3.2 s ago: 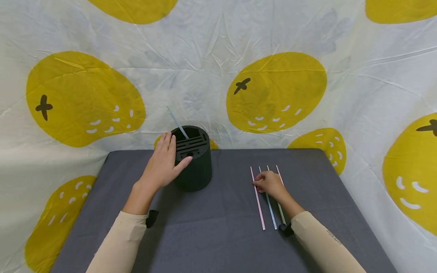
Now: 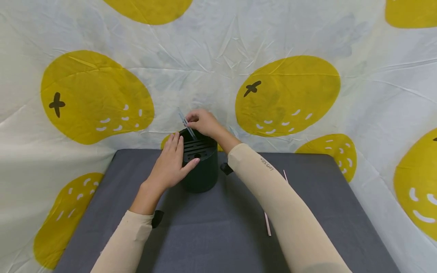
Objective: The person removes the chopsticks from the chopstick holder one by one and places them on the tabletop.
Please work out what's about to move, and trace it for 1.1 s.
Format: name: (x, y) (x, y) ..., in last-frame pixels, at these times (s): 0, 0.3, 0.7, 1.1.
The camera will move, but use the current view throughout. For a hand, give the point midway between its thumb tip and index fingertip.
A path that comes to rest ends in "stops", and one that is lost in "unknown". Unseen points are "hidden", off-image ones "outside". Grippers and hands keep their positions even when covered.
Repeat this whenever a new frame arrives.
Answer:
pale green chopstick: (190, 130) (191, 131) (193, 121) (199, 105)
right hand: (189, 124) (189, 122) (192, 111) (201, 94)

